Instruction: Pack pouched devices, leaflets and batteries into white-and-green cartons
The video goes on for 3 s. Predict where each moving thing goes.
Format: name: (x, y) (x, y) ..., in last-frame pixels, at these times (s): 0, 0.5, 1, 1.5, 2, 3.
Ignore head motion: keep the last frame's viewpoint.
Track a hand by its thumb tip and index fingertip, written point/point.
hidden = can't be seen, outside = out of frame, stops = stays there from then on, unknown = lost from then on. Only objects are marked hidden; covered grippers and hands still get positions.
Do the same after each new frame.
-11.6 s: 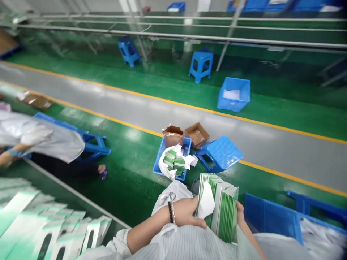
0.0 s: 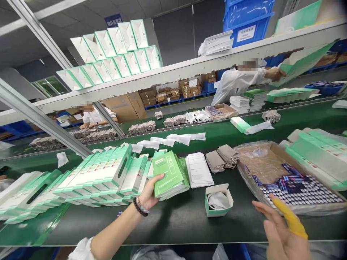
stack of green leaflets: (170, 176) (175, 165) (180, 166) stops
left hand: (166, 175)/(168, 173) (174, 163)/(176, 163) (180, 161)/(182, 164) (179, 162)/(178, 164) (167, 174)/(164, 161) (182, 170)/(179, 160)
right hand: (266, 219)/(270, 199) (245, 177)/(245, 168) (221, 183)/(215, 176) (217, 184)/(213, 176) (216, 187)/(213, 180) (202, 178)/(196, 170)

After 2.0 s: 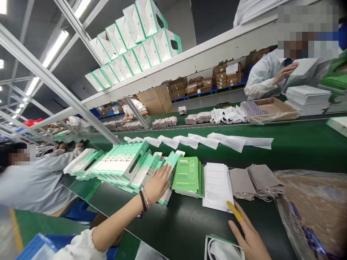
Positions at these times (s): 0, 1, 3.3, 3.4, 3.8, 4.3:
white-and-green carton: (224, 250) (224, 250) (224, 250) (224, 250) (224, 250) (222, 239)
white leaflet: (218, 186) (210, 183) (158, 235) (164, 241) (163, 220) (157, 217)
green leaflet: hidden (181, 171) (166, 240) (170, 253) (176, 234) hidden
left hand: (172, 183)/(171, 168) (188, 185)/(187, 171) (161, 225)/(169, 208) (165, 228)/(177, 215) (184, 233)/(193, 214) (213, 248)/(219, 223)
right hand: (230, 220)/(230, 205) (213, 202)/(207, 188) outside outside (345, 255)/(336, 244) (304, 232)/(331, 246)

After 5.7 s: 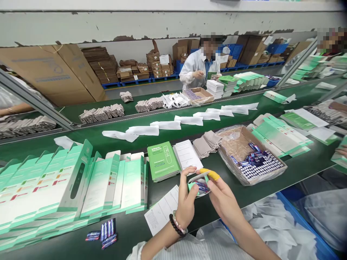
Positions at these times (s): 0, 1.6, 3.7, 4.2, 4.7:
white-and-green carton: (198, 186) (200, 194) (146, 127) stops
left hand: (196, 183)/(197, 173) (201, 209)/(204, 203) unknown
right hand: (209, 180)/(201, 170) (210, 207)/(203, 199) (206, 214)/(180, 192) unknown

